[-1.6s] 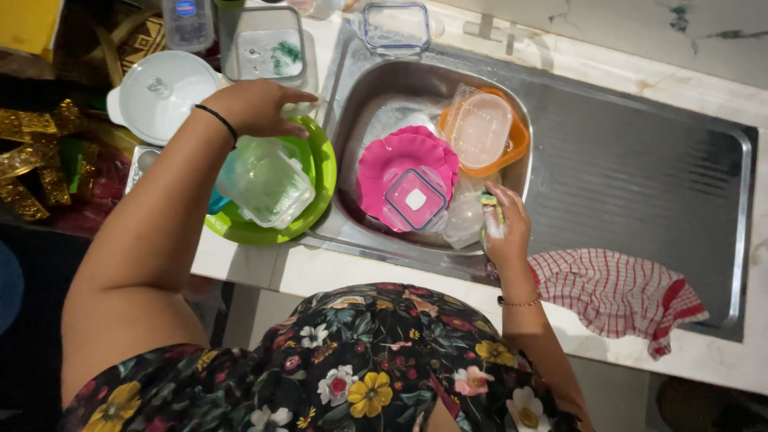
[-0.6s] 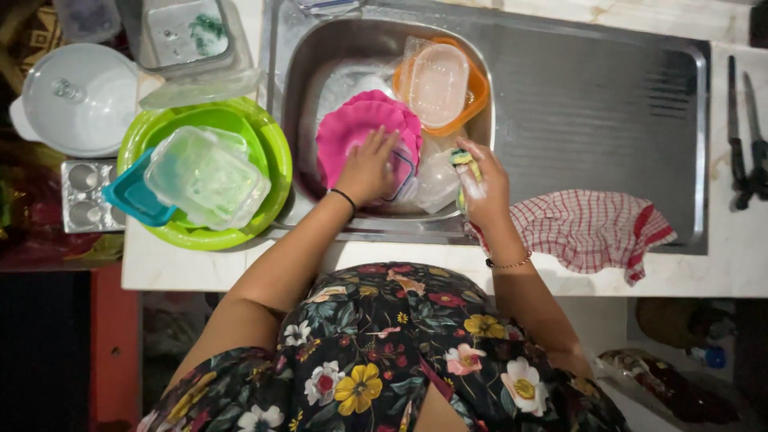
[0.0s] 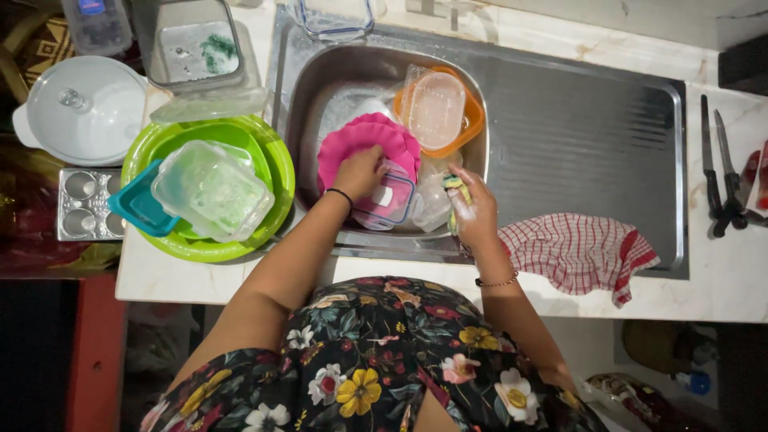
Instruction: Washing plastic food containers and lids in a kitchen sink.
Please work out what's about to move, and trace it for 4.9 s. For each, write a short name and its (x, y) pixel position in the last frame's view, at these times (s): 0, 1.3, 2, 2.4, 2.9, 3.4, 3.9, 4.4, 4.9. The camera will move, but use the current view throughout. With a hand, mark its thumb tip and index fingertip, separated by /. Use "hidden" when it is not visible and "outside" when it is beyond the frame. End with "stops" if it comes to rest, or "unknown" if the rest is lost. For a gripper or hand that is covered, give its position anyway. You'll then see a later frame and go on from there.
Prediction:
yellow-green sponge: (457, 196) (390, 158) (387, 165) (394, 140) (411, 158) (362, 181) (409, 159) (404, 140) (365, 172)
clear snap lid with blue rim and label: (384, 196) (380, 170) (387, 158) (389, 169) (374, 151) (375, 137) (378, 140) (390, 152) (387, 146)
left hand: (387, 168)/(380, 160) (358, 140)/(383, 142) (355, 137)/(377, 129) (362, 145)/(381, 144) (342, 131)/(362, 119) (341, 129)/(353, 109) (344, 129)/(354, 111) (363, 137)/(376, 121) (356, 134)/(367, 115)
right hand: (453, 191)/(454, 168) (392, 181)/(377, 141) (394, 181)/(376, 156) (393, 153)/(387, 124) (421, 164)/(413, 134) (373, 195)/(357, 172) (420, 172)/(410, 147) (402, 149)/(400, 134) (369, 168)/(367, 150)

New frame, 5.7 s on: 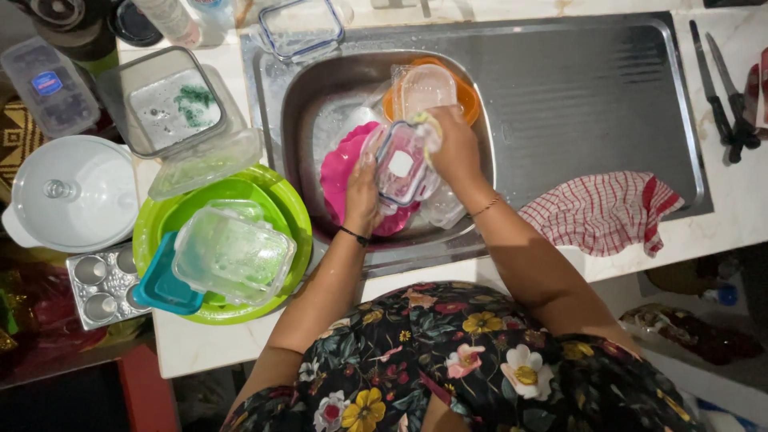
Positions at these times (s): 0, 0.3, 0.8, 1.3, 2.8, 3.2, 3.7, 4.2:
yellow-green sponge: (427, 130) (388, 186) (386, 197) (390, 190) (403, 156) (411, 138) (393, 150) (382, 193)
clear snap lid with blue rim and label: (402, 163) (401, 154) (393, 157) (389, 158) (401, 156) (403, 162) (398, 168) (398, 147)
left hand: (372, 154)/(385, 140) (367, 151)/(379, 135) (361, 151)/(371, 134) (356, 152)/(364, 135) (385, 175)/(385, 140) (387, 179)/(386, 141) (391, 186)/(393, 161) (371, 160)/(371, 137)
right hand: (426, 138)/(425, 116) (399, 187)/(386, 168) (393, 203)/(380, 182) (399, 206)/(385, 186) (409, 168)/(400, 142) (406, 155)/(398, 126) (402, 160)/(391, 129) (395, 192)/(379, 177)

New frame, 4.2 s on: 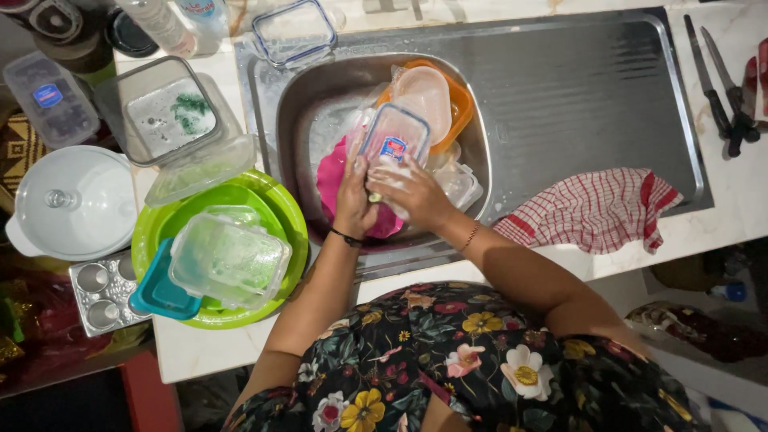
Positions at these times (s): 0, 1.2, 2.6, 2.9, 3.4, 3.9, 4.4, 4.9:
yellow-green sponge: (378, 192) (395, 146) hidden (375, 160) (421, 164) (408, 177) (379, 187) (421, 177)
clear snap lid with blue rim and label: (394, 146) (387, 154) (400, 159) (406, 163) (387, 146) (369, 142) (384, 146) (348, 78)
left hand: (366, 159)/(367, 137) (366, 162)/(371, 148) (369, 169)/(376, 156) (377, 171)/(383, 155) (355, 158)/(356, 132) (341, 160)/(341, 133) (355, 164)/(357, 142) (343, 97)/(334, 73)
right hand: (391, 191)/(374, 176) (394, 160)/(392, 131) (383, 167)/(369, 139) (384, 160)/(370, 132) (413, 159)/(423, 132) (417, 187)/(414, 159) (388, 194)/(371, 181) (420, 177)/(408, 163)

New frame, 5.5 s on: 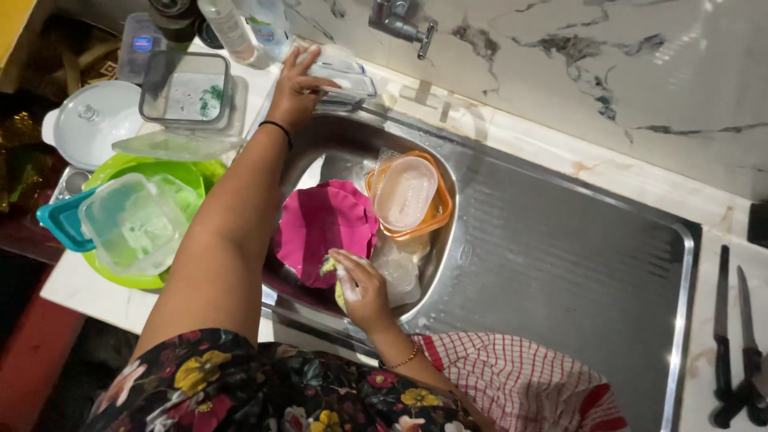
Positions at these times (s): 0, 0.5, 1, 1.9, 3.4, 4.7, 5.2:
yellow-green sponge: (340, 278) (338, 275) (345, 273) (342, 267) (332, 222) (350, 216) (349, 220)
clear ribbed plastic container: (402, 191) (402, 191) (400, 191) (339, 152) (353, 194) (353, 202) (356, 205)
left hand: (320, 93)/(336, 82) (307, 95)/(319, 75) (386, 185)/(371, 166) (304, 168)/(296, 163) (331, 190)/(341, 176) (326, 189)/(336, 173) (322, 187)/(335, 171)
right hand: (341, 269)/(334, 253) (342, 262)/(336, 243) (349, 257)/(347, 236) (344, 254)/(340, 232) (335, 209)/(334, 190) (356, 239)/(350, 233) (351, 251)/(344, 234)

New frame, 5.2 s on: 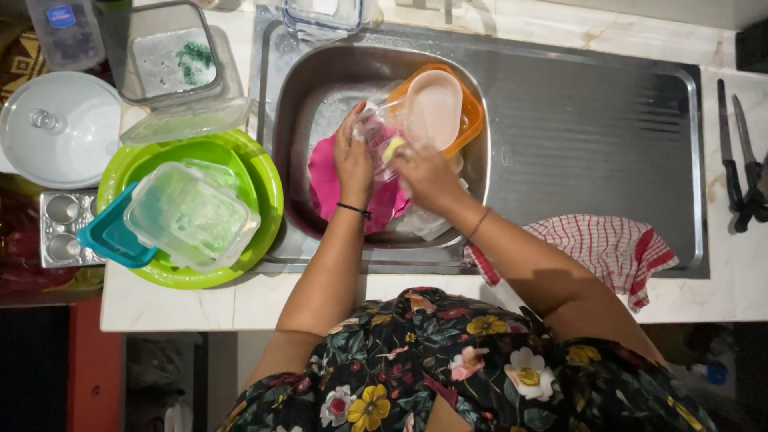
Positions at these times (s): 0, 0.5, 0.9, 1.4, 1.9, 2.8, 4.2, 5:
yellow-green sponge: (392, 149) (395, 165) (401, 127) (396, 144) (395, 138) (393, 125) (386, 167) (387, 182)
clear ribbed plastic container: (389, 134) (382, 99) (381, 119) (380, 132) (385, 105) (399, 135) (398, 133) (392, 143)
left hand: (358, 123)/(362, 105) (386, 136)/(352, 101) (354, 127)/(352, 103) (358, 126)/(358, 101) (388, 137)/(343, 105) (374, 129)/(375, 111) (363, 128)/(370, 115) (357, 127)/(365, 116)
right hand: (403, 178)/(392, 164) (394, 160)/(384, 143) (407, 155)/(392, 140) (402, 169)/(389, 160) (392, 168)/(385, 152) (414, 140)/(401, 124) (388, 168)/(380, 154) (388, 185)/(387, 178)

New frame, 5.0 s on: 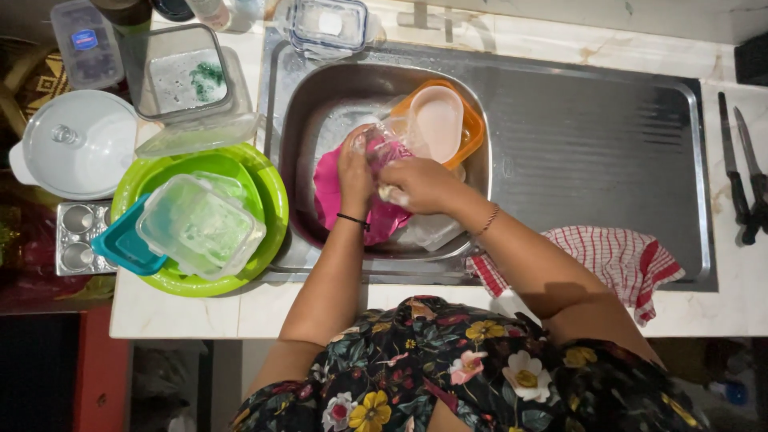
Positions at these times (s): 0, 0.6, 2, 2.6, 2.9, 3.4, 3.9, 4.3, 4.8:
yellow-green sponge: (390, 192) (446, 129) (391, 170) (382, 174) (426, 150) (417, 131) (377, 169) (383, 166) (417, 127)
clear ribbed plastic container: (395, 154) (416, 164) (399, 135) (385, 123) (377, 130) (392, 148) (386, 135) (384, 141) (391, 150)
left hand: (361, 139)/(368, 128) (382, 150)/(382, 157) (371, 144)/(379, 136) (348, 141)/(358, 135) (343, 145)/(349, 138) (363, 145)/(370, 146) (347, 142)/(357, 143) (347, 143)/(356, 141) (361, 145)/(369, 145)
right hand: (391, 195)/(390, 188) (434, 142)/(433, 131) (387, 172)/(391, 162) (387, 179)/(384, 169) (416, 147)/(419, 136) (408, 125)/(409, 116) (392, 164)/(388, 151) (382, 172)/(383, 162) (399, 126)/(396, 112)

